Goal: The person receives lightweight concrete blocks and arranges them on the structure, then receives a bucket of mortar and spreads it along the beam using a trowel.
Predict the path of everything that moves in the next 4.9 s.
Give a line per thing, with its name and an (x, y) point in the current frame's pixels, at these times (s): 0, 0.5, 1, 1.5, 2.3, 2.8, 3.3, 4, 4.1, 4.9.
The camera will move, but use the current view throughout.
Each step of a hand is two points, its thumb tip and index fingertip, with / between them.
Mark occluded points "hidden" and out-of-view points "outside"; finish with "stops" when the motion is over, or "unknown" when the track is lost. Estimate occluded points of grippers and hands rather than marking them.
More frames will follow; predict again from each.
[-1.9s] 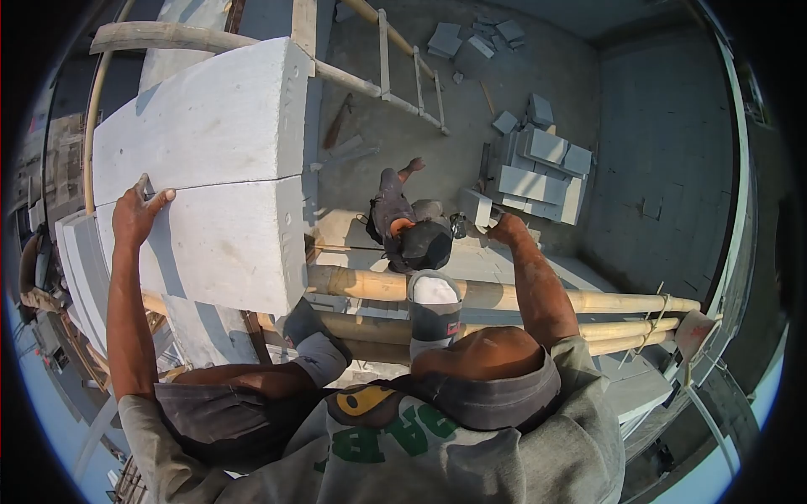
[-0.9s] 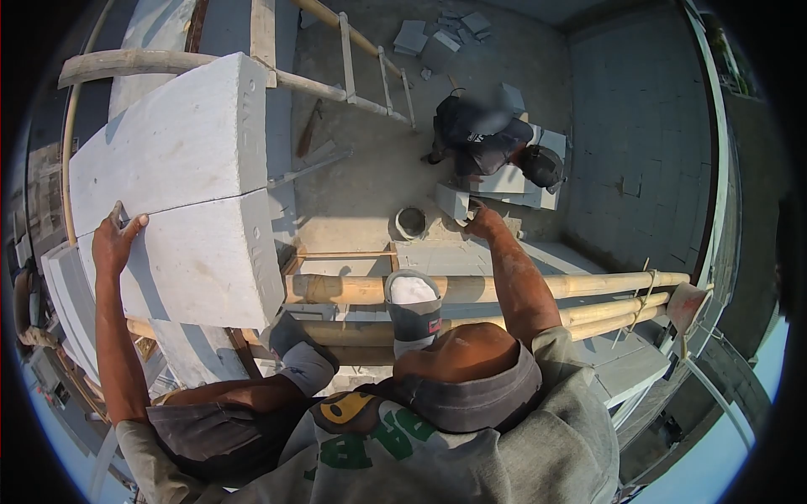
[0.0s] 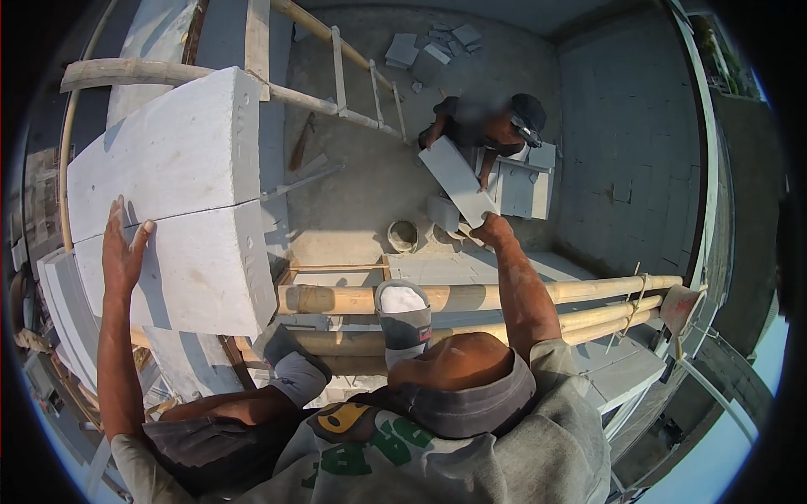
pitted white concrete block: (456, 180) (456, 180) (420, 200) (369, 222) (514, 197) (567, 283) (294, 150) (155, 144) (145, 149) (161, 155)
left hand: (146, 221)/(119, 199) (337, 189)/(301, 154) (370, 210)/(362, 226) (343, 218)/(352, 236) (337, 204)/(368, 197) (301, 201)/(328, 209) (101, 141)/(108, 161) (64, 171)/(59, 183) (54, 184)/(54, 193) (52, 216)/(45, 219)
right hand: (473, 234)/(484, 222) (467, 229)/(495, 216) (428, 251)/(404, 219) (411, 252)/(374, 214) unknown

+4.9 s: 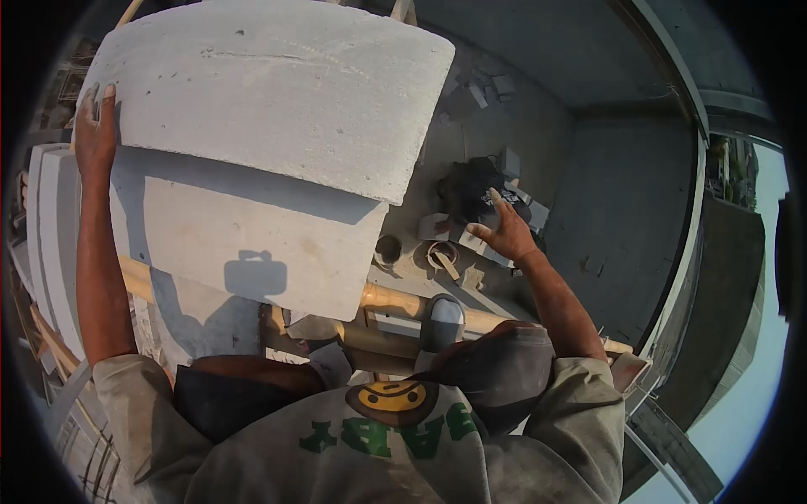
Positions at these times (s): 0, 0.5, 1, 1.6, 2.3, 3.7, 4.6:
pitted white concrete block: (265, 94) (245, 99) stops
smooth white concrete block: hidden (514, 216) (514, 216) (527, 199) (706, 268) (228, 261) (198, 245)
left hand: (112, 88)/(91, 88) (173, 123)/(153, 98) (171, 121)/(152, 100) (172, 116)/(153, 99) (262, 282)/(263, 269) (65, 170)/(77, 206) (66, 164)/(64, 179)
right hand: (471, 230)/(496, 191) (488, 270)/(502, 239) (500, 255)/(522, 224) (524, 225)/(568, 213) (720, 323)/(763, 237) (448, 281)/(415, 276) (410, 243)/(408, 257)

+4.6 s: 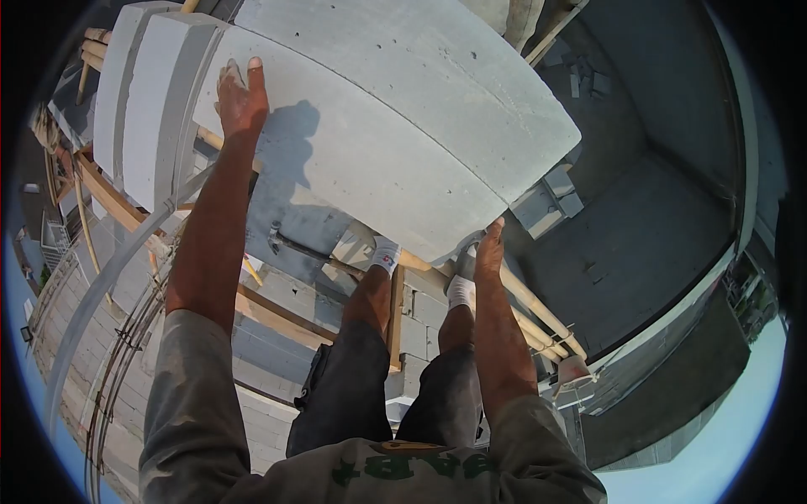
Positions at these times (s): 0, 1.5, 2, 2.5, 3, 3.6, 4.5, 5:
smooth white concrete block: (359, 157) (339, 171) stops
left hand: (259, 60)/(230, 62) (374, 346)/(386, 335) (409, 372)/(418, 363) (417, 372)/(428, 361) (418, 390)/(428, 378) (441, 403)/(452, 389) (497, 430)/(505, 418) (494, 445)/(500, 432)
right hand: (499, 219)/(488, 219) (432, 240)/(399, 195) (442, 223)/(403, 185) (453, 203)/(401, 178) (402, 256)/(399, 233) (414, 355)/(407, 337) (507, 438)/(499, 426) (458, 444)/(450, 430)

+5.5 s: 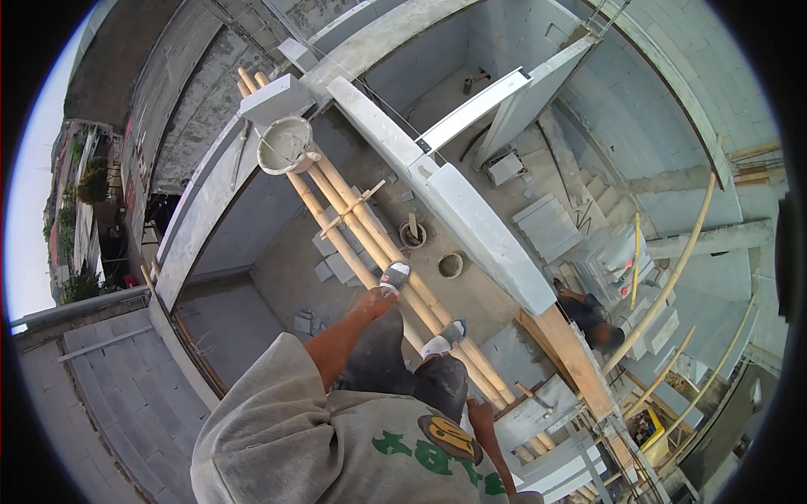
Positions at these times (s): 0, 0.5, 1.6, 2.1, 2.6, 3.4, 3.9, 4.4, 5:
wooden-handled trowel: hidden hidden (308, 158) (308, 158) (299, 149) (290, 127) (290, 144) (285, 138) (296, 127)
left hand: (398, 291)/(390, 290) (339, 223)/(334, 225) (283, 170)/(270, 170) (296, 156)/(295, 165) (263, 125)/(264, 135) (252, 153)/(250, 161) (253, 159)/(259, 163) (254, 159)/(258, 163) (249, 138)/(242, 142)
right hand: (468, 399)/(473, 401) (420, 348)/(434, 341) (430, 255)/(441, 258) (306, 146)/(317, 138) (298, 151)/(303, 146) (299, 126)/(302, 122) (295, 148)/(298, 150) (291, 145)/(295, 146) (305, 140)/(309, 140)

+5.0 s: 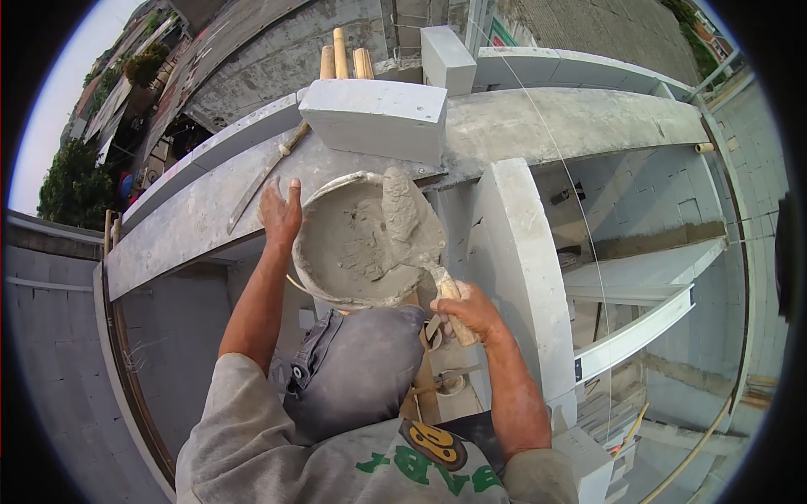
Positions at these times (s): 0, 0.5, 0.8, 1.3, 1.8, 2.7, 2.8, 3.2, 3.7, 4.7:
wooden-handled trowel: (416, 237) (490, 227) (526, 230) (568, 308) (559, 274) (543, 269) (542, 285) (539, 354) (558, 380) (545, 395)
left hand: (296, 183)/(276, 176) (383, 95)/(363, 81) (383, 98)/(364, 81) (381, 95)/(364, 86) (530, 254)/(526, 226) (593, 399)/(601, 378) (596, 393)/(602, 375) (571, 450)/(586, 429) (550, 472)/(562, 454) (532, 482)/(550, 464)
right hand: (435, 306)/(440, 303) (491, 288)/(494, 287) (522, 282)/(524, 285) (556, 365)/(571, 360) (554, 334)/(567, 331) (521, 308)/(530, 311) (521, 312)/(531, 314) (501, 387)/(512, 385) (507, 423)/(517, 419) (505, 398)/(514, 410)

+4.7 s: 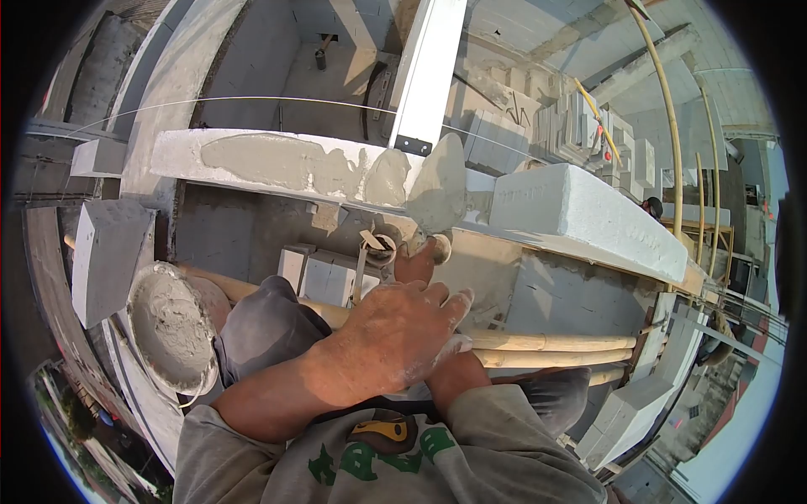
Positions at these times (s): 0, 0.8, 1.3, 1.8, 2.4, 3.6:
wooden-handled trowel: (436, 195) (476, 226) (308, 197) (219, 196) (459, 231) (132, 311)
left hand: (458, 347)/(459, 296) (479, 325)/(475, 284) (406, 335)/(405, 278) (336, 308)/(334, 245) (433, 311)/(437, 257) (63, 393)/(43, 336)
right hand: (401, 250)/(428, 244) (448, 318)/(454, 306) (309, 278)/(313, 274) (225, 242)/(244, 241) (437, 296)/(435, 292) (142, 289)/(137, 280)

